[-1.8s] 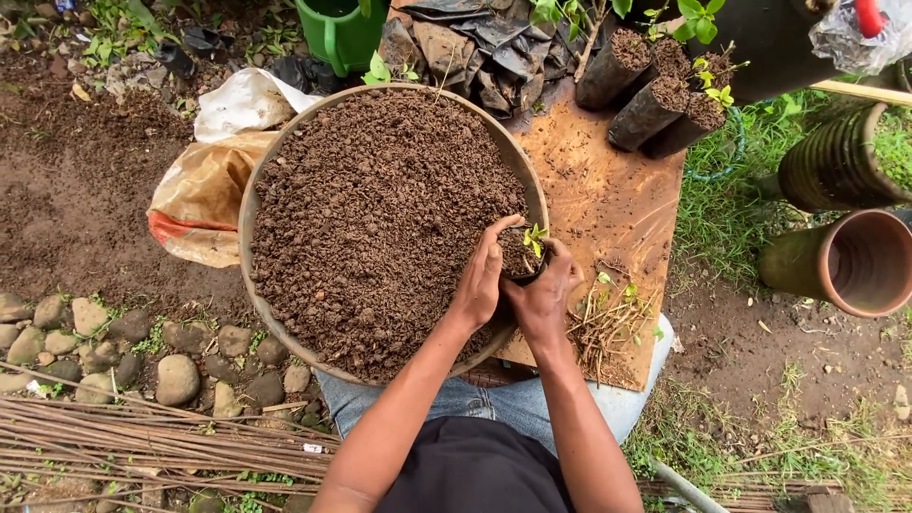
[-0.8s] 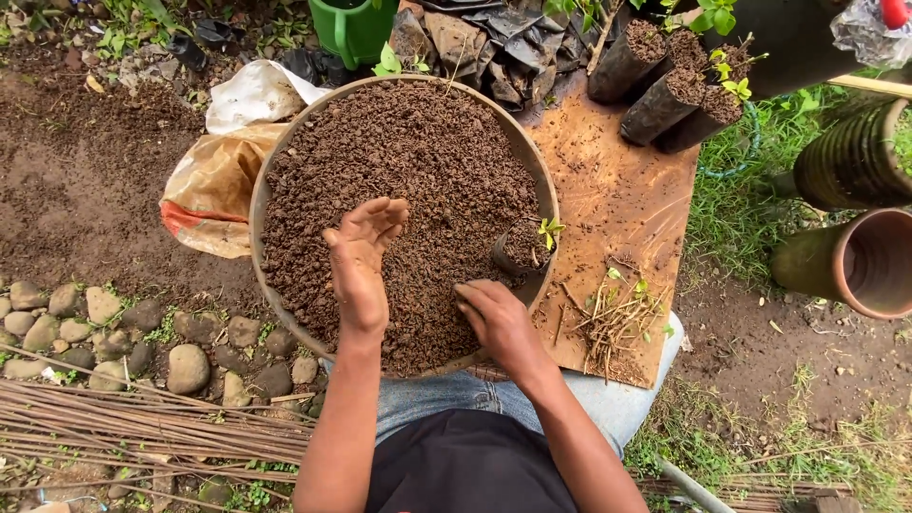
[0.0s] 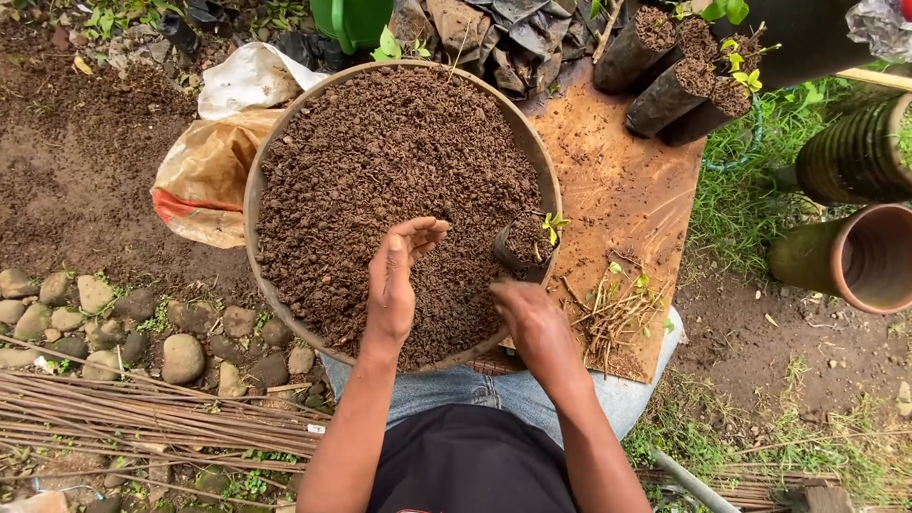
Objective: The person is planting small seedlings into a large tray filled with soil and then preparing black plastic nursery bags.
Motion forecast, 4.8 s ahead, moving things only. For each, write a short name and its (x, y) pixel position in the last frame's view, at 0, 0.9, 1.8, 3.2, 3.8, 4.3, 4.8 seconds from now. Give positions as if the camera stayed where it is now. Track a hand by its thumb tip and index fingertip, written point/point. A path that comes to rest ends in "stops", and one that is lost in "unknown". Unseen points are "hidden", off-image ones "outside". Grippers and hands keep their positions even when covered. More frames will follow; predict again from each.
left hand: (392, 239)/(434, 224) (435, 243)/(469, 232) (539, 277)/(516, 210) (550, 258)/(520, 208) (546, 261)/(521, 209) (542, 256)/(520, 209) (527, 263)/(519, 210)
right hand: (498, 308)/(489, 291) (467, 318)/(455, 307) (555, 251)/(561, 245) (552, 294)/(559, 230) (565, 281)/(546, 243) (558, 284)/(554, 230) (546, 299)/(553, 243)

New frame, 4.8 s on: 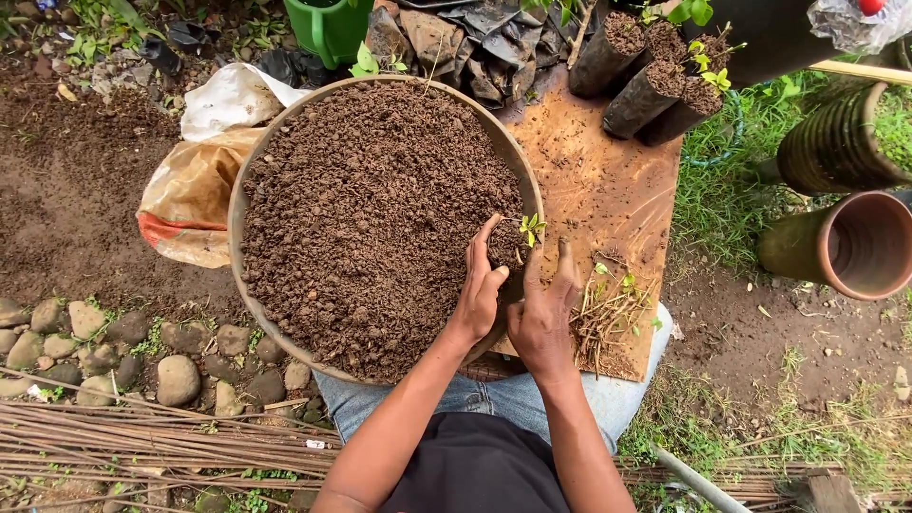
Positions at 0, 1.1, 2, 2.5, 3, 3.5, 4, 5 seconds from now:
soil-filled black nursery bag with seedling: (509, 248) (517, 249) (517, 252) (518, 252) (592, 178) (597, 107) (600, 106) (603, 94)
left hand: (508, 269)/(498, 217) (501, 262)/(500, 220) (495, 245)/(503, 217) (498, 237)/(509, 215) (477, 257)/(489, 218) (398, 332)/(401, 291) (405, 323)/(410, 288) (411, 317)/(416, 285)
right hand: (530, 303)/(532, 247) (500, 285)/(529, 221) (509, 287)/(550, 217) (497, 279)/(520, 248) (556, 203)/(608, 160) (564, 120)/(615, 110) (568, 124)/(628, 125) (571, 126)/(619, 113)

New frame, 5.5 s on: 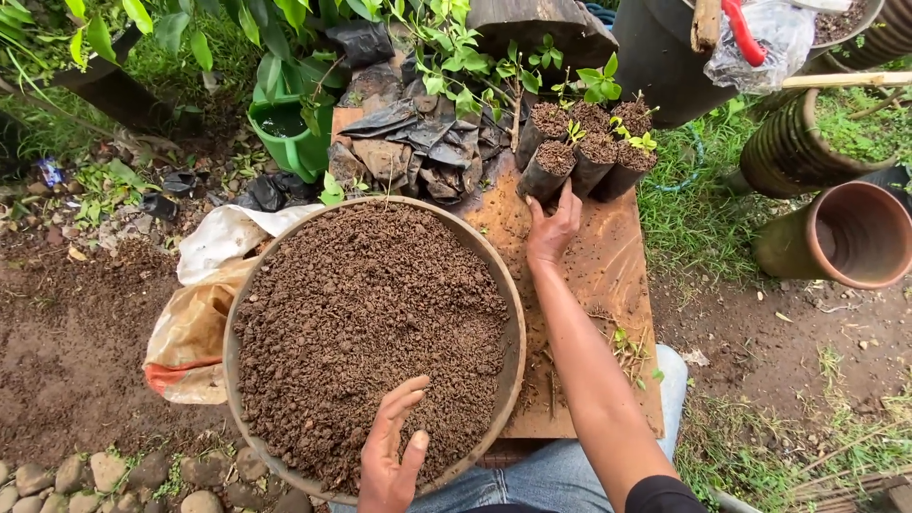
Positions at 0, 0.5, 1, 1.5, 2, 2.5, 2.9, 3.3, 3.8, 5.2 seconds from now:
black plastic nursery bag: hidden hidden hidden (457, 150) (475, 174) (461, 322) (455, 331) (454, 337) (483, 335) (454, 367)
left hand: (424, 432)/(427, 395) (457, 405)/(451, 425) (477, 415)/(484, 405) (470, 409)/(478, 401) (470, 389)/(482, 382) (426, 329)/(449, 374) (420, 343)/(439, 366) (407, 349)/(446, 360) (450, 343)/(488, 344) (458, 386)/(435, 331)
right hand: (531, 198)/(568, 180) (519, 287)/(509, 320) (486, 232)/(485, 231) (461, 132)/(480, 124) (497, 163)/(496, 151) (520, 305)/(528, 281) (492, 345)/(506, 335) (494, 345)/(501, 342) (499, 382)/(495, 375) (479, 389)/(470, 392)

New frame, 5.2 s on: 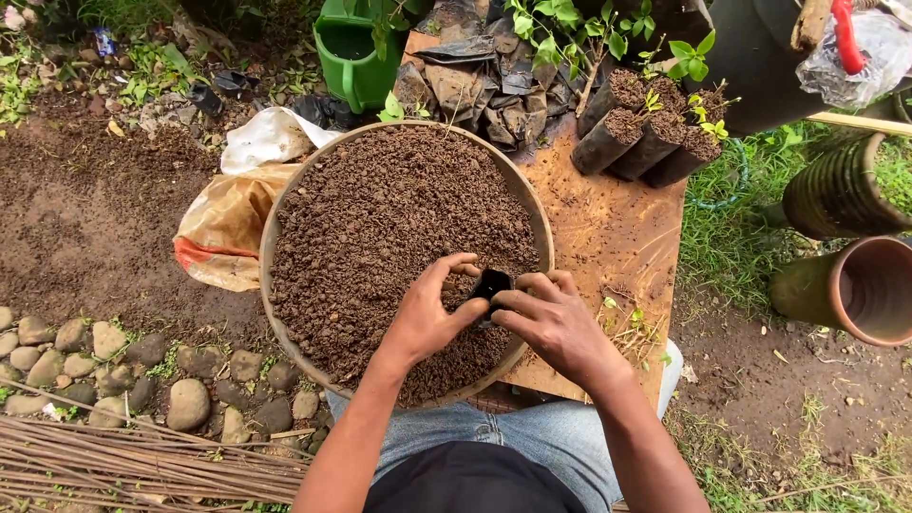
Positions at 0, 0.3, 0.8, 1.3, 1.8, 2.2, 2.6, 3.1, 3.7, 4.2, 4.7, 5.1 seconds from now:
left hand: (496, 303)/(474, 259) (482, 283)/(479, 278) (478, 273)/(476, 269) (484, 268)/(482, 268) (489, 263)/(490, 261) (478, 273)/(484, 261) (475, 279)/(480, 266) (480, 281)/(470, 250) (481, 279)/(479, 262) (478, 279)/(479, 270) (475, 285)/(473, 277) (473, 284)/(472, 280)
right hand: (506, 319)/(498, 320) (510, 318)/(501, 315) (475, 235)/(470, 204) (492, 244)/(493, 232) (504, 239)/(509, 226) (486, 276)/(487, 256) (507, 277)/(491, 260) (462, 235)/(453, 199) (486, 247)/(483, 222) (519, 285)/(501, 272) (518, 255)/(520, 232) (476, 277)/(476, 255)

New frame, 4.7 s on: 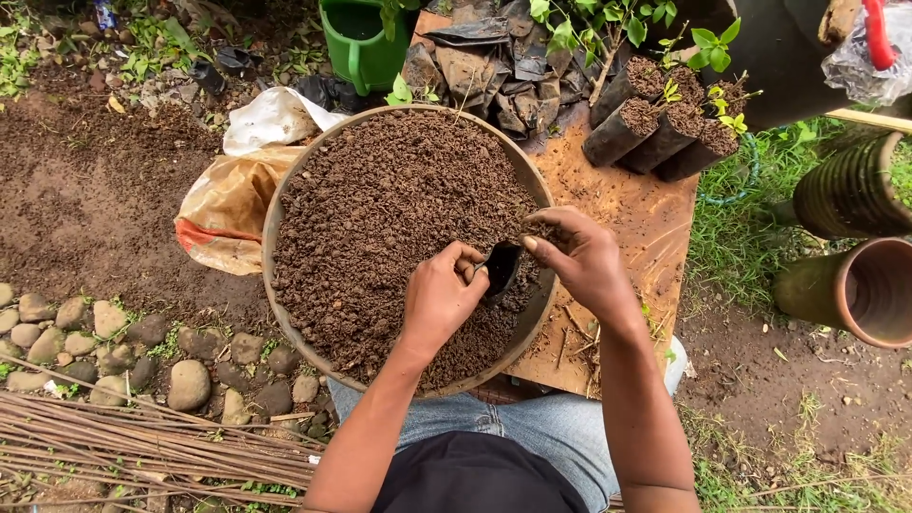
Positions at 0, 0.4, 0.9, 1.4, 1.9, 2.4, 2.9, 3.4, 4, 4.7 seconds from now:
right hand: (528, 246)/(531, 223) (485, 268)/(486, 246) (493, 268)/(494, 255) (491, 263)/(488, 254) (500, 121)/(501, 110) (487, 95)/(490, 86) (491, 200)/(487, 168) (479, 161)/(472, 137) (504, 229)/(502, 214) (510, 265)/(506, 253)

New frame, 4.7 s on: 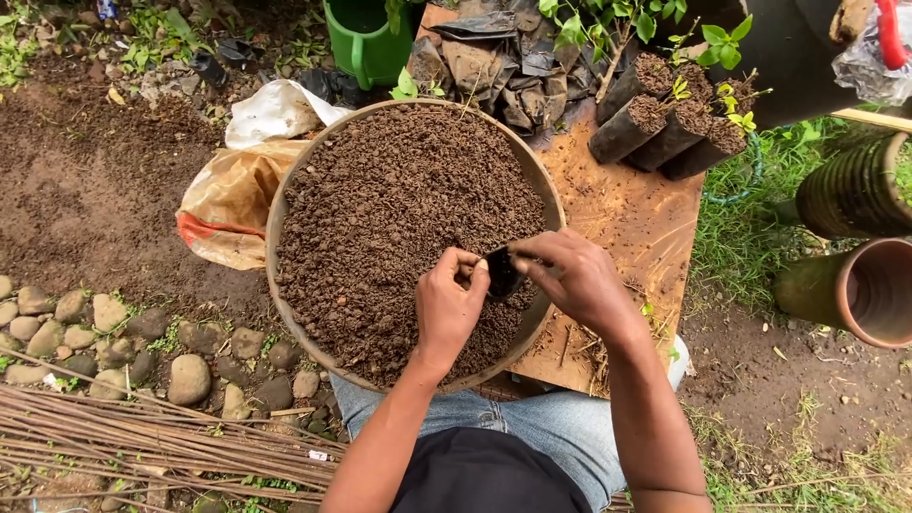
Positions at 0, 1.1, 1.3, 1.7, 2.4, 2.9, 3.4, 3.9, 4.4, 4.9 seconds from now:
left hand: (477, 268)/(479, 271) (480, 268)/(481, 269) (483, 268)/(483, 270) (487, 270)/(487, 271) (487, 269)/(486, 271) (471, 267)/(475, 272) (465, 262)/(468, 265) (470, 267)/(472, 267) (457, 260)/(460, 262) (465, 269)/(466, 271)
right hand: (518, 264)/(513, 252) (486, 193)/(490, 186) (502, 242)/(505, 232) (529, 247)/(525, 232) (506, 288)/(495, 259) (549, 262)/(512, 229) (513, 308)/(502, 301) (506, 270)/(497, 244) (519, 298)/(498, 285) (533, 232)/(518, 209)

